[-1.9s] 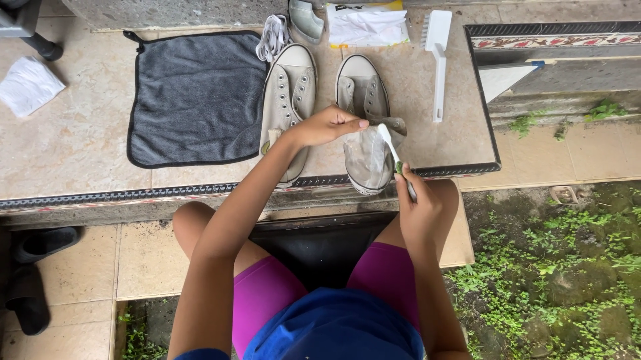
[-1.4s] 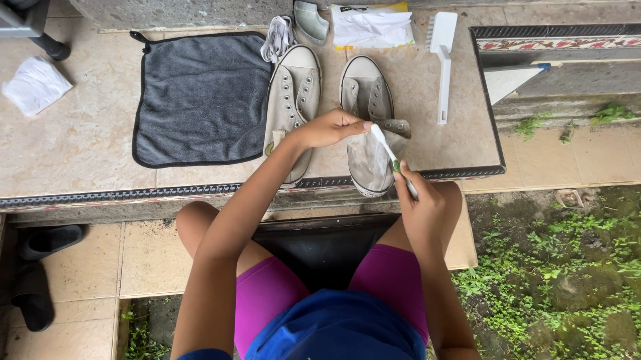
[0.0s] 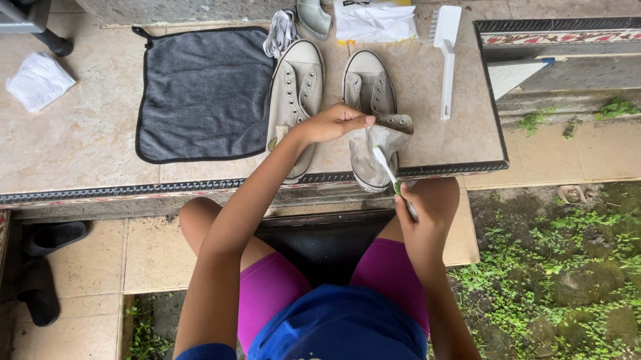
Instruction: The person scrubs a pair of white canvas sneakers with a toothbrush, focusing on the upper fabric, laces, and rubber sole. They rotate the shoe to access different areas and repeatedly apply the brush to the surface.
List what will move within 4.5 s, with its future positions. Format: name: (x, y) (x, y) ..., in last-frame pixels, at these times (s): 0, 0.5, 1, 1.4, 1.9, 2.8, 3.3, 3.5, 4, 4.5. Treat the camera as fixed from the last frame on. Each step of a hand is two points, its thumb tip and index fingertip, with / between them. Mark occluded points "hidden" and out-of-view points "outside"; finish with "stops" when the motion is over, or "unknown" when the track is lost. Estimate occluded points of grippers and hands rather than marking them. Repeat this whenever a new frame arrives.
white and green toothbrush: (396, 184) (395, 179) (398, 167) (396, 159) (397, 163) (400, 165) (400, 164) (403, 185) (403, 190) (397, 185)
right hand: (397, 199)/(400, 193) (396, 195)/(401, 191) (399, 184)/(405, 177) (397, 172)/(400, 166) (399, 177)/(404, 169) (403, 180)/(407, 172) (403, 177)/(408, 174) (407, 202)/(409, 194) (405, 206)/(407, 196) (398, 201)/(401, 190)

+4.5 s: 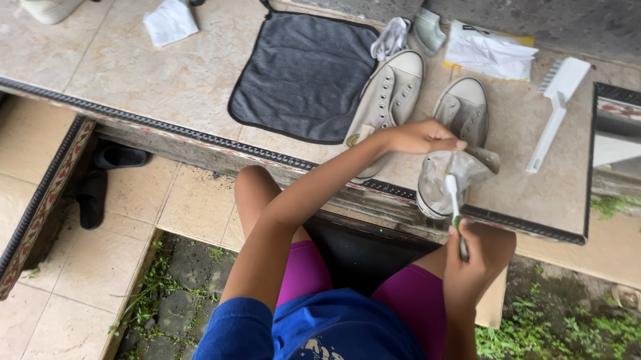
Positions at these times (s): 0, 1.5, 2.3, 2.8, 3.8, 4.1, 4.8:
white and green toothbrush: (457, 218) (468, 203) (461, 202) (462, 217) (466, 200) (464, 198) (467, 190)
right hand: (452, 234)/(460, 225) (464, 216)/(467, 214) (458, 216)/(463, 214) (460, 233)/(462, 228) (461, 213)/(464, 210) (461, 212)/(471, 204) (464, 204)/(476, 197)

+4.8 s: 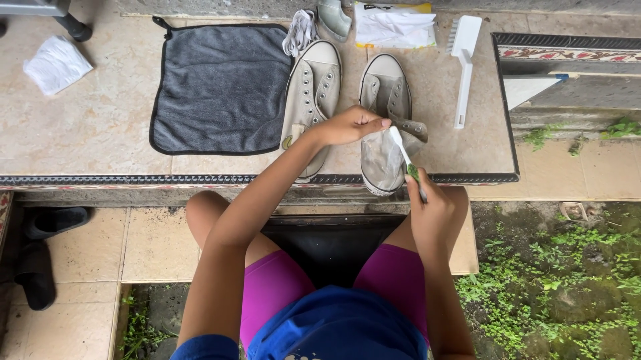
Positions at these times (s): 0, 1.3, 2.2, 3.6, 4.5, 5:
white and green toothbrush: (410, 165) (407, 199) (398, 205) (411, 218) (410, 211) (418, 209)
right hand: (410, 179)/(419, 169) (407, 216)/(414, 207) (398, 220)/(407, 210) (417, 232)/(421, 217) (418, 225)/(420, 213) (423, 222)/(425, 208)

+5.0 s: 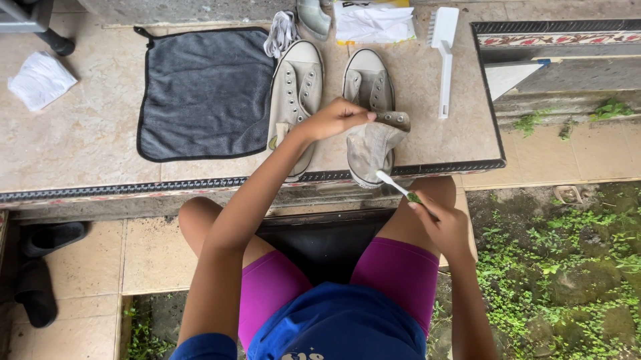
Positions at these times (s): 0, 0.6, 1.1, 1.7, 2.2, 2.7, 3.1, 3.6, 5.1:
white and green toothbrush: (408, 195) (415, 196) (389, 183) (387, 180) (391, 197) (387, 169) (385, 153) (393, 145) (425, 101)
left hand: (372, 115)/(351, 131) (395, 145)/(381, 145) (377, 126)/(376, 117) (355, 127)/(363, 122) (348, 125)/(361, 126) (350, 126)/(363, 128) (359, 140)/(366, 115) (360, 150)/(373, 123) (376, 140)/(369, 117)
right hand: (413, 207)/(414, 193) (413, 209)/(413, 201) (392, 193)/(388, 190) (391, 195)/(392, 177) (395, 210)/(394, 193) (392, 182)/(387, 164) (391, 167)/(384, 149) (396, 158)/(396, 139) (399, 117)/(417, 117)

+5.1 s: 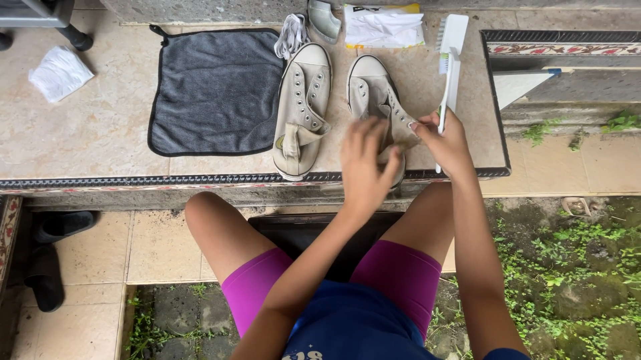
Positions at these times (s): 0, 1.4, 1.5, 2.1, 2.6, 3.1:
white and green toothbrush: (444, 110) (390, 82) (380, 85) (364, 111) (412, 61) (455, 23)
off-white canvas sneaker: (381, 118) (372, 128) (370, 128) (372, 127) (376, 128) (385, 124)
left hand: (394, 147)/(388, 124) (342, 133)/(334, 112) (339, 133)/(333, 113) (335, 134)/(330, 115) (339, 130)/(341, 110) (364, 132)/(377, 114)
right hand: (416, 124)/(434, 125) (377, 129)/(387, 108) (373, 138)/(382, 111) (373, 156)/(372, 128) (392, 98)/(407, 85) (415, 43)/(439, 31)

